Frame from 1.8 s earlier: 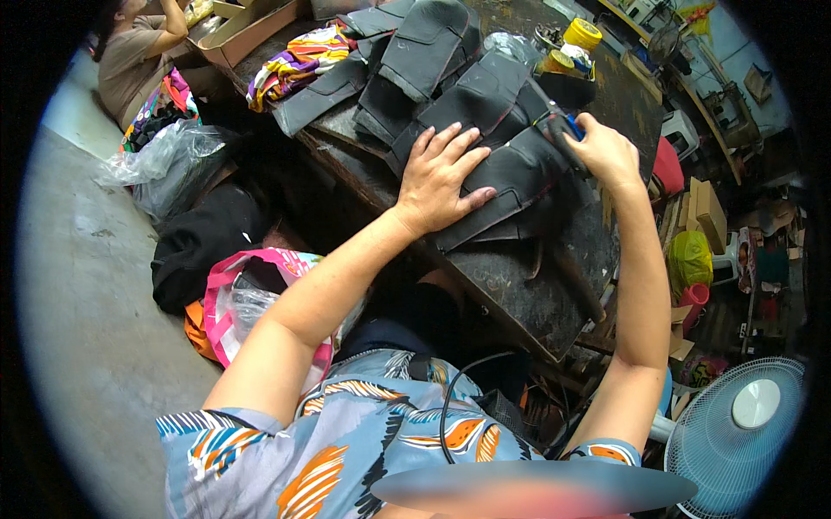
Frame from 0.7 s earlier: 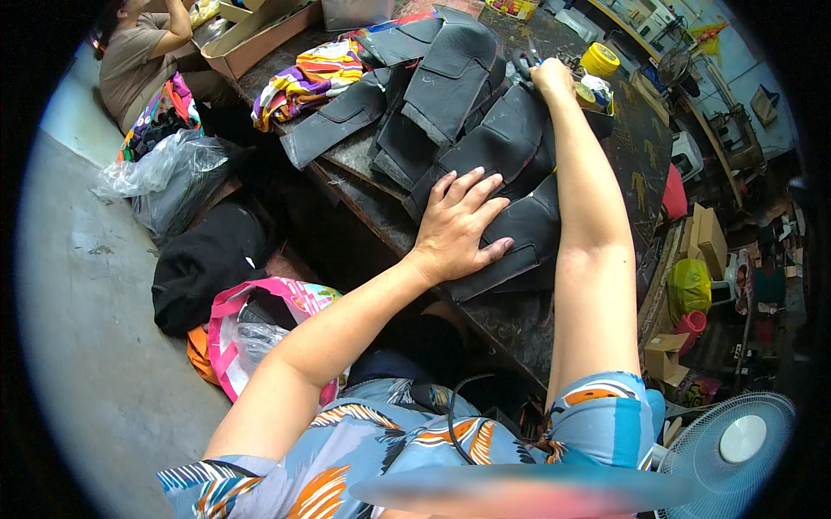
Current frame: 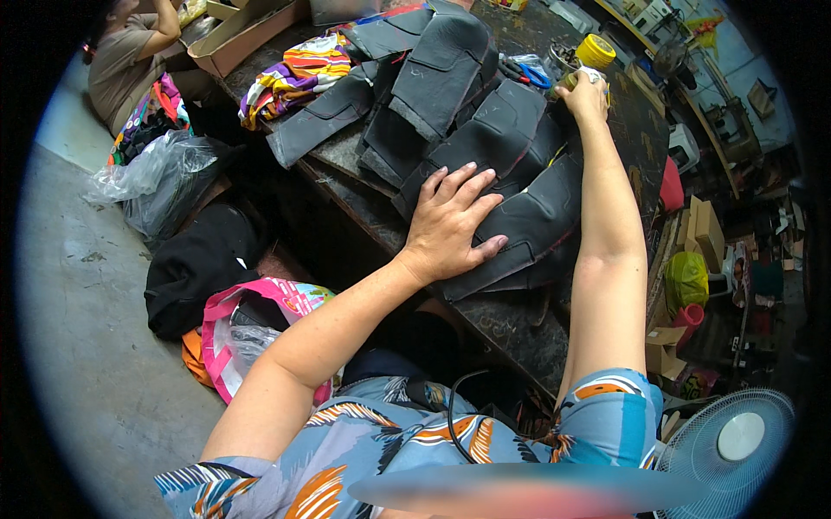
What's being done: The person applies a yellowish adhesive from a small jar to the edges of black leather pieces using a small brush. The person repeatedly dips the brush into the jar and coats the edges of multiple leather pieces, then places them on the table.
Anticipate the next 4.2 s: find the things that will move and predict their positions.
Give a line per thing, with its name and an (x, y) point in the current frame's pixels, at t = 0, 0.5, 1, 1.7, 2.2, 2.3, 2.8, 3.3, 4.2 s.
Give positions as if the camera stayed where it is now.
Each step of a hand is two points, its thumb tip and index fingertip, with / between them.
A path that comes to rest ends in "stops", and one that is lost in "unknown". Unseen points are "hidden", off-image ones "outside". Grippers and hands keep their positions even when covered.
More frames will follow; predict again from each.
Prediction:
scissors with blue and black handles: (525, 70) (525, 70) (525, 70) (525, 70) (525, 70) (525, 70) (525, 70) (525, 70) (603, 69)
small glass jar of yellow adhesive: (573, 86) (602, 79) (614, 186) (620, 194) (620, 194) (620, 194) (611, 183) (623, 201) (623, 201)
gold jar lid: (602, 80) (620, 79) (629, 180) (631, 179) (631, 179) (631, 179) (622, 171) (635, 192) (635, 192)
stitched black leather piece: (526, 227) (526, 227) (526, 227) (526, 227) (526, 227) (526, 227) (539, 207) (551, 209) (547, 225)
stitched black leather piece: (487, 136) (487, 136) (487, 136) (487, 136) (487, 136) (487, 136) (487, 136) (487, 136) (485, 156)
dark leather piece: (565, 117) (565, 117) (565, 117) (639, 117) hidden hidden hidden hidden hidden
right hand: (556, 85)/(576, 73) (601, 74)/(627, 67) (613, 160)/(627, 142) (655, 88)/(659, 91) (576, 226)/(584, 212) (623, 203)/(647, 192) (596, 176)/(622, 170) (559, 77)/(551, 62) (590, 54)/(592, 54)

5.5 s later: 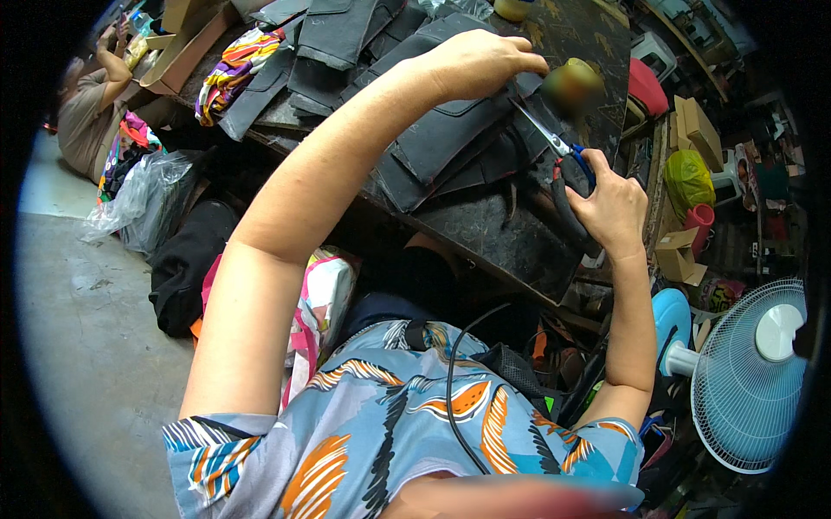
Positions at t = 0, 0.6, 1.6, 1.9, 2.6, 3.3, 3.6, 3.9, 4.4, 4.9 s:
scissors with blue and black handles: (566, 158) (562, 165) outside (448, 4) (455, 4) stops
small glass jar of yellow adhesive: (573, 87) (573, 87) (573, 87) (573, 87) (571, 85) (583, 163) (574, 165) (571, 177) (559, 194) (557, 200)
gold jar lid: (583, 77) (583, 77) (583, 77) (583, 77) (583, 74) (598, 154) (585, 156) (577, 172) (568, 180) hidden
left hand: (507, 72)/(526, 72) (514, 38)/(510, 32) (474, 119)/(451, 71) (472, 121)/(449, 71) (469, 117)/(446, 69) (462, 107)/(443, 61) (553, 178)/(583, 140) (555, 220)/(579, 172) (566, 202)/(562, 166) (555, 205)/(569, 174)
right hand: (567, 187)/(584, 155) (565, 194)/(581, 171) outside/(489, 3) (452, 4)/(464, 3) (560, 78)/(587, 55) (563, 163)/(602, 139) (548, 173)/(577, 144) (538, 186)/(570, 154) (516, 197)/(545, 167) (514, 198)/(536, 163)

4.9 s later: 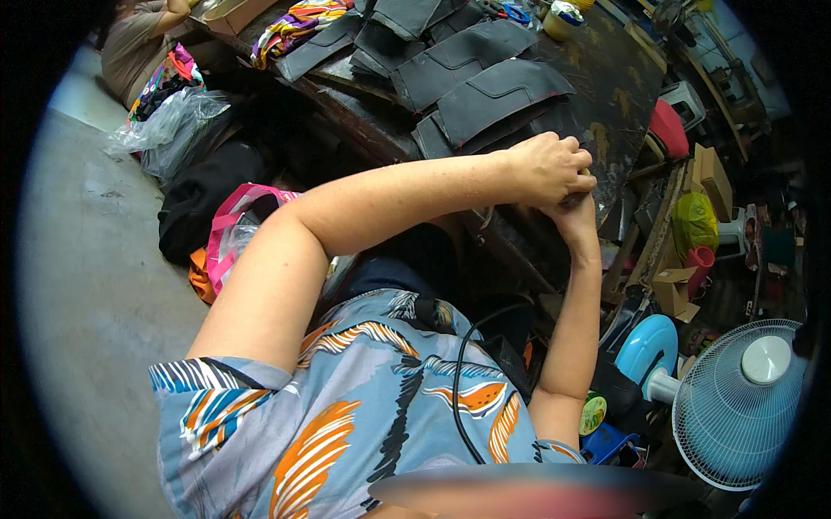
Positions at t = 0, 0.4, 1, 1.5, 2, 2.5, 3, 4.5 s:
small glass jar of yellow adhesive: (571, 196) (567, 196) (559, 195) (559, 184) stops
stitched black leather piece: (500, 96) (500, 96) (500, 96) (500, 96) (500, 96) (500, 96) (529, 87) (488, 216)
left hand: (568, 201)/(585, 176) (585, 185)/(567, 166) (587, 169)/(568, 150) (578, 153)/(557, 134) (584, 158)/(572, 129) (585, 146)/(588, 124) (526, 116)/(532, 38) (496, 207)/(509, 183)
right hand: (532, 190)/(557, 164) (529, 196)/(555, 174) (523, 193)/(564, 162) (601, 196)/(584, 168) (606, 194)/(580, 174) (611, 226)/(597, 206) (657, 213)/(660, 167) (585, 198)/(585, 148)

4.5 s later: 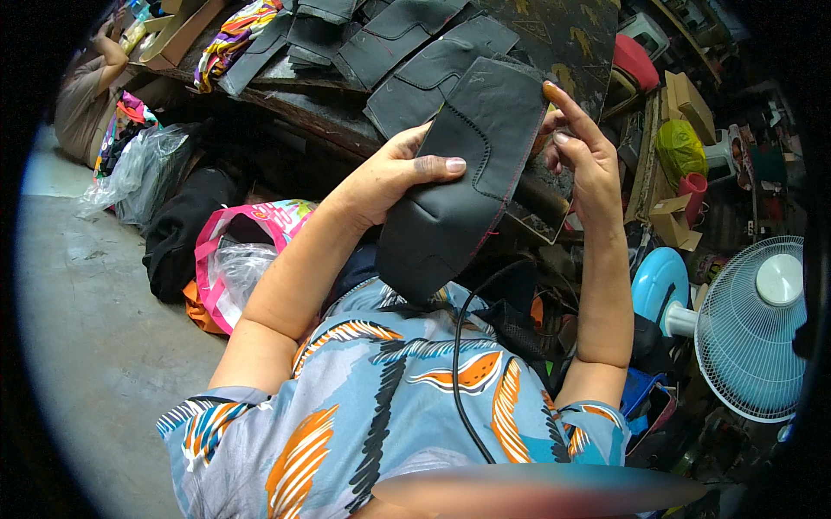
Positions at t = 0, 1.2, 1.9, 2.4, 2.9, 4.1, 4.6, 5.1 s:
gold jar lid: (540, 109) (540, 109) (540, 109) (540, 109) (540, 109) (540, 109) (548, 104) (556, 122)
stitched black leather piece: (461, 179) (460, 175) (483, 157) (480, 167) (477, 166) (463, 154) (459, 139) (455, 132)
left hand: (463, 167)/(475, 140) (468, 125)/(475, 120) (491, 130)/(490, 108) (485, 132)/(491, 109) (488, 127)/(493, 106) (464, 134)/(467, 108) (438, 174)/(440, 109) (441, 164)/(440, 126)
right hand: (559, 140)/(547, 88) (538, 207)/(508, 162) (560, 147)/(540, 110) (623, 163)/(541, 119) (535, 211)/(542, 121) (538, 208)/(544, 161) (540, 103)/(558, 78) (575, 137)/(581, 111)

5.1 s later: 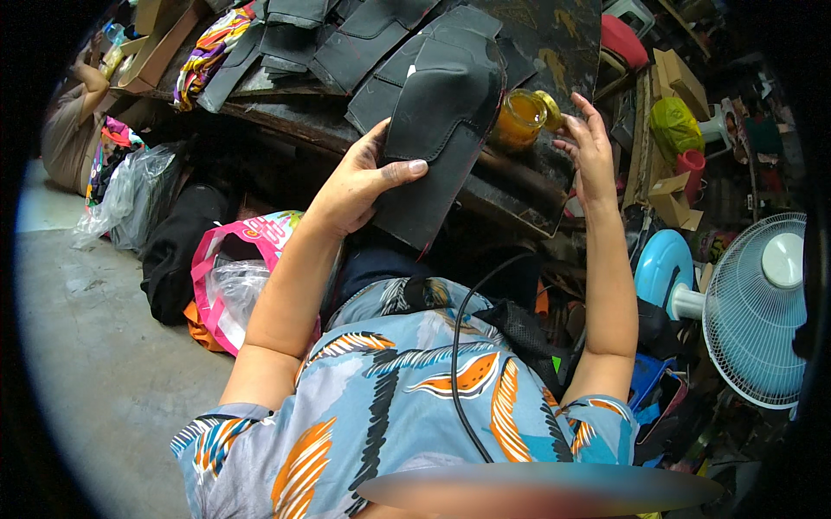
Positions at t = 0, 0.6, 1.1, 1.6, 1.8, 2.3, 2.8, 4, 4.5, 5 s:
stitched black leather piece: (439, 130) (445, 136) (461, 130) (475, 137) (480, 125) (485, 97) (528, 120) (571, 58) stops
stitched black leather piece: (396, 71) (396, 71) (396, 71) (396, 71) (396, 71) (396, 71) (396, 71) (437, 54) (426, 85) (425, 132)
left hand: (426, 165)/(423, 125) (423, 160)/(420, 116) (454, 133)/(452, 98) (476, 129)/(478, 95) (485, 124)/(483, 87) (486, 94)/(483, 68) (516, 154)/(516, 110) (445, 83)/(419, 26) (450, 108)/(391, 38) (430, 122)/(428, 103)
right hand: (567, 123)/(571, 96) (566, 111)/(537, 97) (539, 169)/(523, 100) (548, 161)/(526, 103) (544, 186)/(520, 130) (513, 251)/(480, 216) (548, 109)/(590, 69) (572, 95)/(543, 76) (578, 116)/(552, 106) (577, 124)/(563, 82)

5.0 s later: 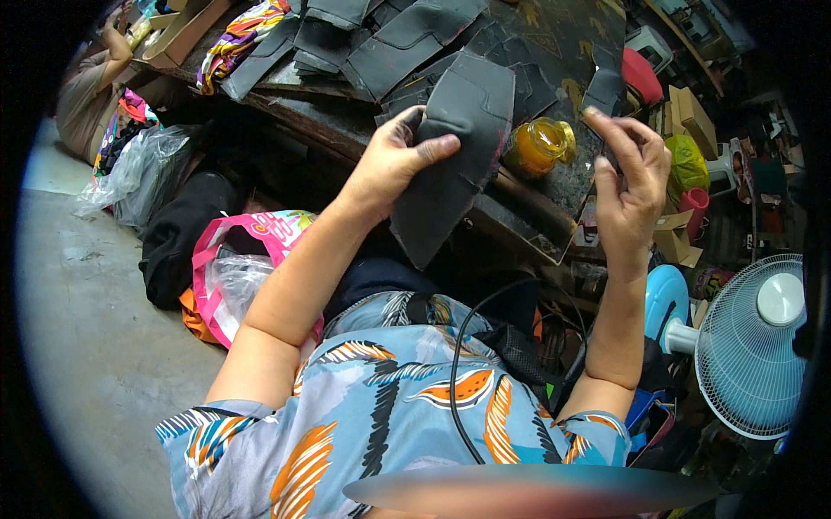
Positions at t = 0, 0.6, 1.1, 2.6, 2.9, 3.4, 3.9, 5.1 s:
stitched black leather piece: (454, 149) (463, 164) (478, 173) (456, 170) (469, 165) (467, 155) (455, 182) (479, 160)
left hand: (457, 140)/(455, 121) (460, 150)/(464, 121) (457, 168)/(469, 121) (459, 111)/(464, 96) (465, 118)/(464, 95) (461, 112)/(469, 101) (462, 133)/(476, 115) (483, 173)/(488, 132)
right hand: (596, 158)/(589, 117) (552, 136)/(564, 86) (569, 131)/(561, 92) (526, 216)/(484, 208) (585, 147)/(561, 128) (587, 169)/(565, 142) (546, 180)/(526, 115) (565, 173)/(549, 135)

